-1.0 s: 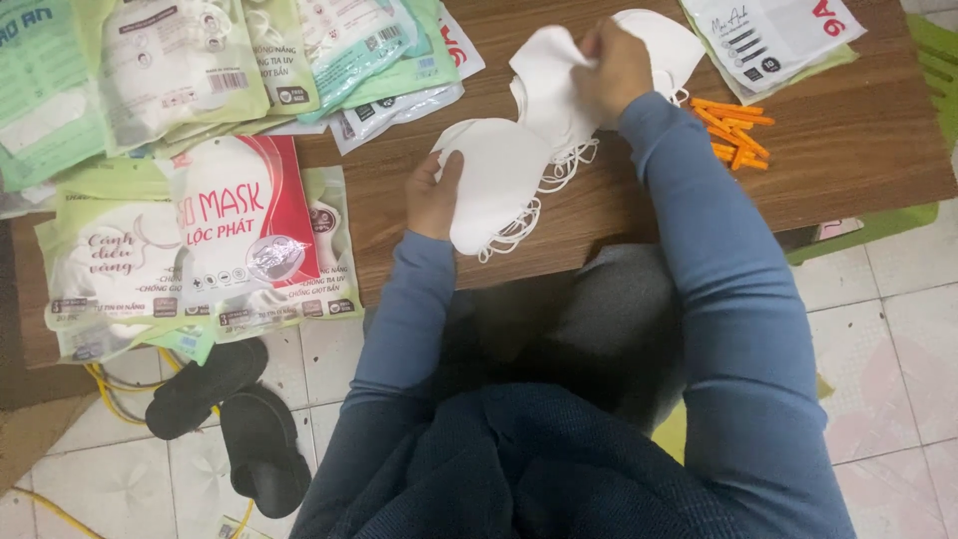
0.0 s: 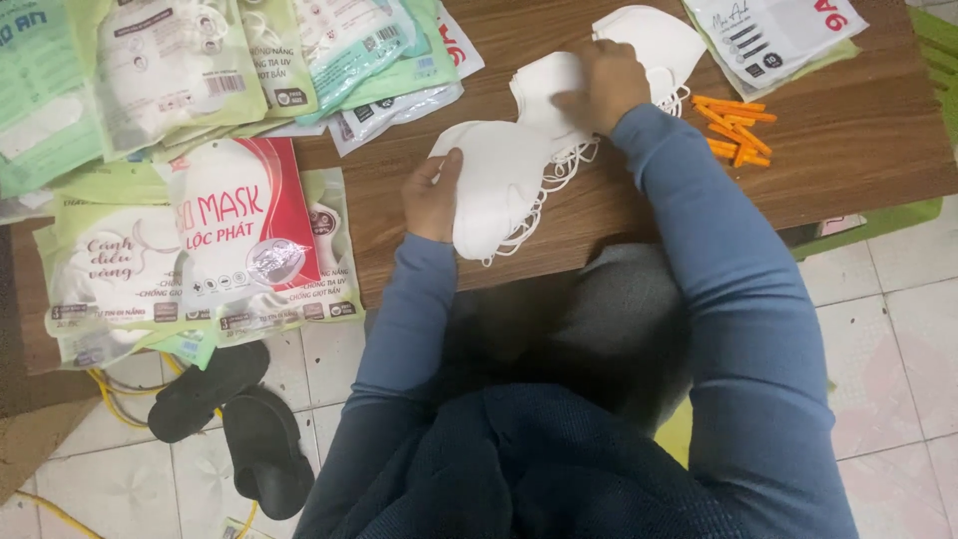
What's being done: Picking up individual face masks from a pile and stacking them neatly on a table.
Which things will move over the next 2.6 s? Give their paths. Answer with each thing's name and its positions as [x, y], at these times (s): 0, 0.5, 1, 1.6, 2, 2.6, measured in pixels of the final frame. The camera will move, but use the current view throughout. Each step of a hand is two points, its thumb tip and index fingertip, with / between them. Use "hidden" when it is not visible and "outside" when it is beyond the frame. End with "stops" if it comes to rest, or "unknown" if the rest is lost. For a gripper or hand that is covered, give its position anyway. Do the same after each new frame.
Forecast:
white folded face mask: [549, 91] [550, 93] [557, 52] [496, 174] stops
right hand: [561, 100]/[575, 52] [564, 109]/[583, 53] [608, 11]/outside [510, 136]/[507, 135] [560, 99]/[571, 55] [592, 46]/[595, 19]

